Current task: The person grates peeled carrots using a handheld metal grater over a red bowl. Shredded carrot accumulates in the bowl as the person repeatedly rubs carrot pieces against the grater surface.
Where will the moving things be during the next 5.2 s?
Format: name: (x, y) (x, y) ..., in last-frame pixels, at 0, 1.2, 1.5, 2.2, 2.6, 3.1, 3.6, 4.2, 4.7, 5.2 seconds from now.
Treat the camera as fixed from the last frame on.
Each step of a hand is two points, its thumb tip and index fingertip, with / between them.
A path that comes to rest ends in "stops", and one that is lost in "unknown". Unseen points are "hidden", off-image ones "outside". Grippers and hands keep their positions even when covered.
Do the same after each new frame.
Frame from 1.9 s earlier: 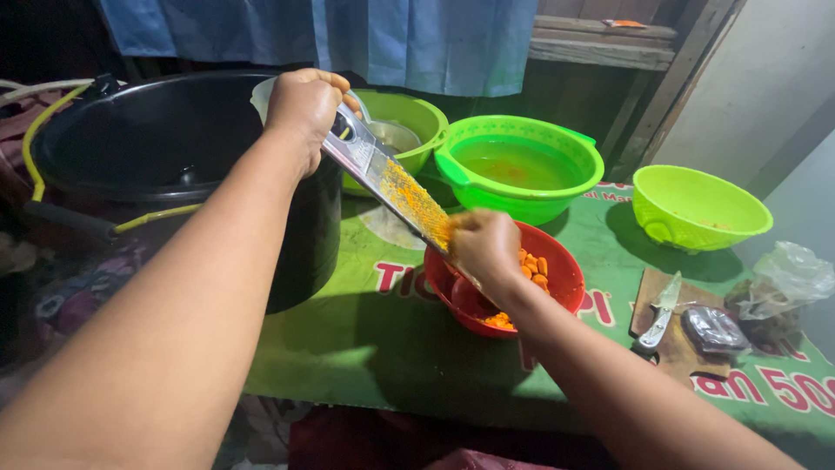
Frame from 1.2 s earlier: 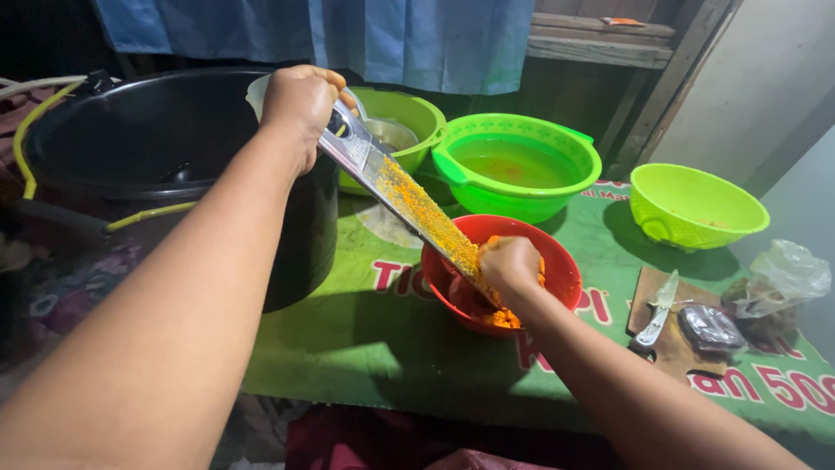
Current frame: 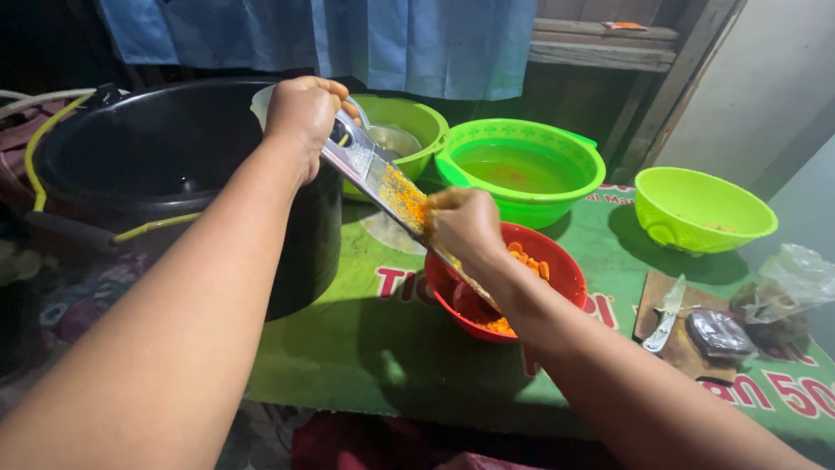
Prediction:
long metal grater: (399, 198) (402, 197) (406, 199) (425, 198) (420, 194) stops
peeled carrot piece: (428, 211) (453, 235) (454, 231) (489, 266) (486, 269) (490, 276) (488, 270) stops
left hand: (335, 104)/(348, 93) (335, 100)/(348, 88) (335, 99)/(348, 88) (363, 42)/(368, 46) (354, 62)/(369, 52) (357, 72)/(371, 60) stops
right hand: (441, 221)/(433, 214) (468, 239)/(457, 226) (461, 230)/(450, 225) (492, 265)/(485, 260) (487, 267)/(486, 261) (490, 260)/(485, 270) (484, 259)/(484, 258) (488, 260)/(485, 261) (485, 258)/(485, 261) (518, 275)/(512, 279)

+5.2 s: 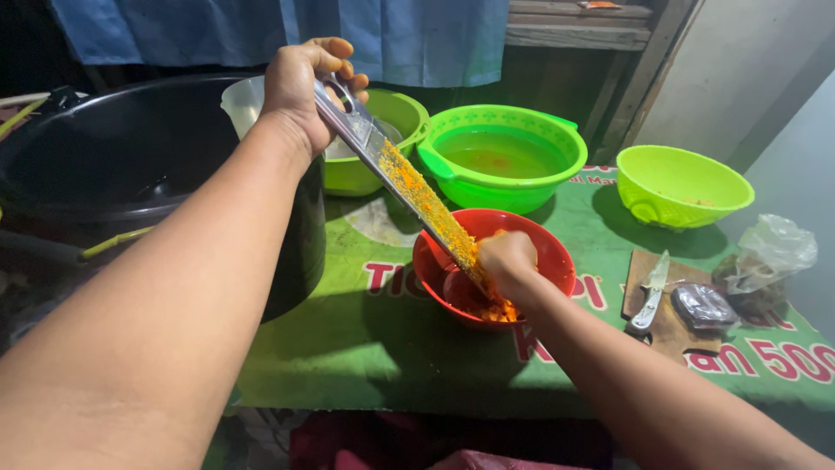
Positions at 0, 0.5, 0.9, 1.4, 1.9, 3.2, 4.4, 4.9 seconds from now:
peeled carrot piece: (478, 255) (478, 257) (463, 238) (457, 232) (457, 231) (427, 191) (479, 258) (475, 257)
right hand: (507, 259)/(502, 263) (497, 259)/(493, 257) (469, 241)/(463, 239) (463, 223)/(460, 227) (461, 217)/(458, 226) (442, 198)/(433, 194) (478, 246)/(476, 246) (474, 241)/(471, 244)

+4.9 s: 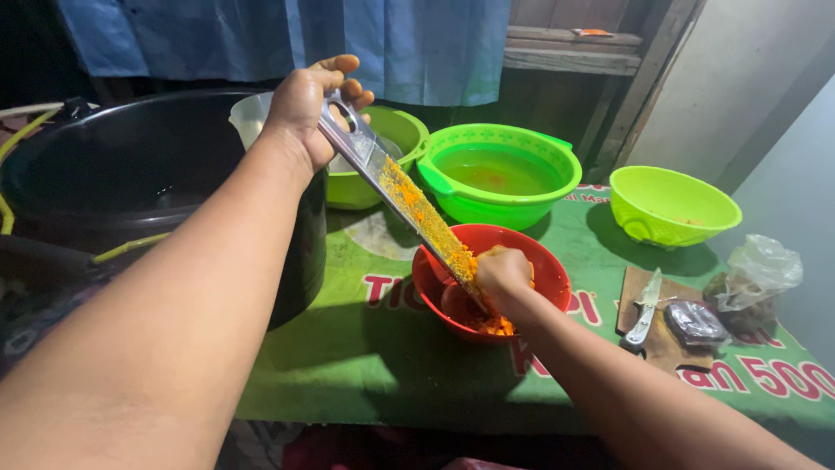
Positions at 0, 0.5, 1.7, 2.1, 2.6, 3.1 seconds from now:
peeled carrot piece: (475, 269) (471, 263) (426, 217) (450, 241) (449, 240) hidden
right hand: (474, 254)/(471, 256) (472, 260)/(466, 260) (446, 232)/(433, 219) (455, 238)/(448, 232) (459, 249)/(451, 237) (521, 275)/(511, 266)

